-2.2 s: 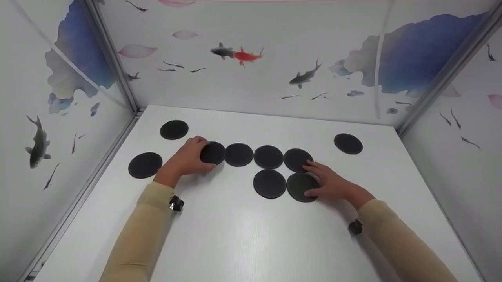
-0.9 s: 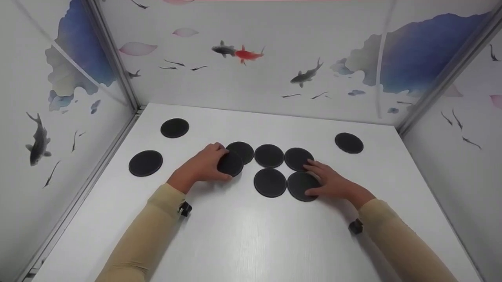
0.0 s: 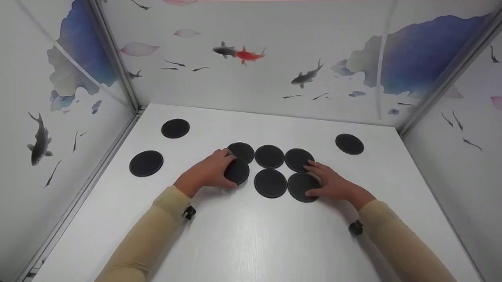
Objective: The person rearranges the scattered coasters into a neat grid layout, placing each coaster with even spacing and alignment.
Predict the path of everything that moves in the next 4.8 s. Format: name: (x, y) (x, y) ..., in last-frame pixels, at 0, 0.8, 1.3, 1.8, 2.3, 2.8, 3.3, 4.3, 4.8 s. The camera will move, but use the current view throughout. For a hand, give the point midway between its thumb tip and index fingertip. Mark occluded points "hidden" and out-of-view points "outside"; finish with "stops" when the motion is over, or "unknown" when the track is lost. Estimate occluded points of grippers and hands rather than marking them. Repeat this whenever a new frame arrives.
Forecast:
left hand: (240, 173) (243, 177) (244, 181) (244, 182) (244, 182) (244, 182) (240, 176) (193, 155) (160, 156)

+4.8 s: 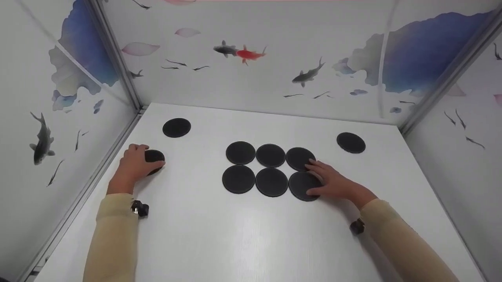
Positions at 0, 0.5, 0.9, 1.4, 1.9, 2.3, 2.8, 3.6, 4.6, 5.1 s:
round black coaster: (148, 162) (149, 162) (149, 161) (150, 161) (153, 161) (162, 161) (182, 161) (204, 166) (221, 176) (231, 190)
left hand: (161, 155) (160, 158) (157, 162) (157, 163) (159, 162) (168, 163) (187, 162) (209, 167) (226, 179) (236, 192)

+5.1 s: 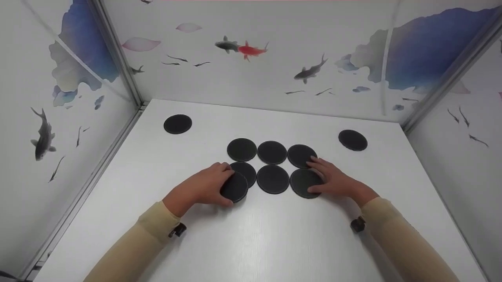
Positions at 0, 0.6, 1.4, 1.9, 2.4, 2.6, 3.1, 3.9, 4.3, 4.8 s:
round black coaster: (232, 187) (238, 198) (238, 206) stops
left hand: (238, 189) (243, 199) (245, 206) (245, 208) (245, 209) (245, 209) (244, 209) (245, 208) (237, 185) (204, 146)

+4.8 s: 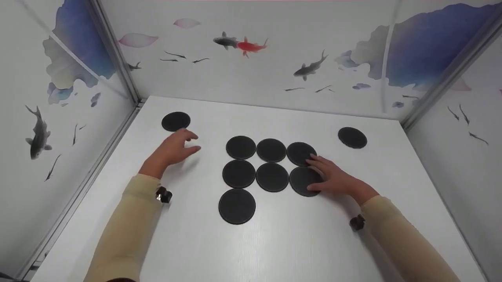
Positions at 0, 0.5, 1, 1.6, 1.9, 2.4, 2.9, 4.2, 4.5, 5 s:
round black coaster: (176, 121) (176, 120) (177, 120) (177, 120) (177, 120) (178, 121) (179, 124) (198, 126) (209, 129) (226, 139)
left hand: (203, 144) (184, 123) (181, 122) (181, 125) (181, 124) (181, 126) (183, 128) (201, 129) (211, 132) (228, 141)

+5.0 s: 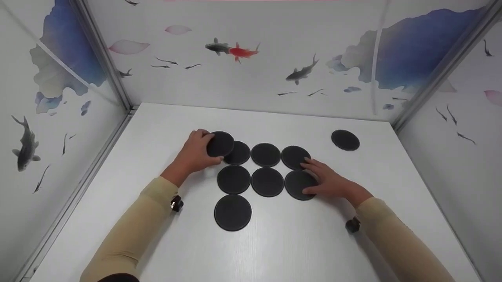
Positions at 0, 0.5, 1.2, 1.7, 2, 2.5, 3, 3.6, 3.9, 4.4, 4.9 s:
round black coaster: (220, 145) (234, 155) (247, 167) (257, 177) (261, 182) (266, 192) (271, 205) (272, 214) stops
left hand: (222, 147) (236, 156) (250, 168) (260, 178) (263, 183) (269, 193) (273, 205) (274, 214) stops

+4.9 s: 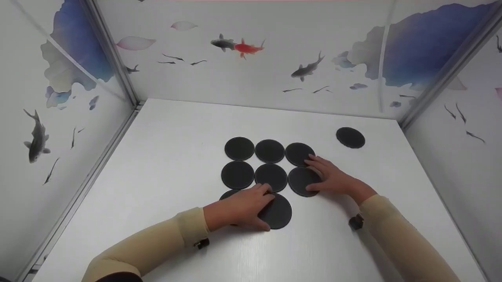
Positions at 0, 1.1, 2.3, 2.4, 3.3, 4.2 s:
left hand: (276, 212) (246, 191) (240, 188) stops
right hand: (310, 175) (310, 175) (309, 173) (311, 171) (357, 136) (349, 136)

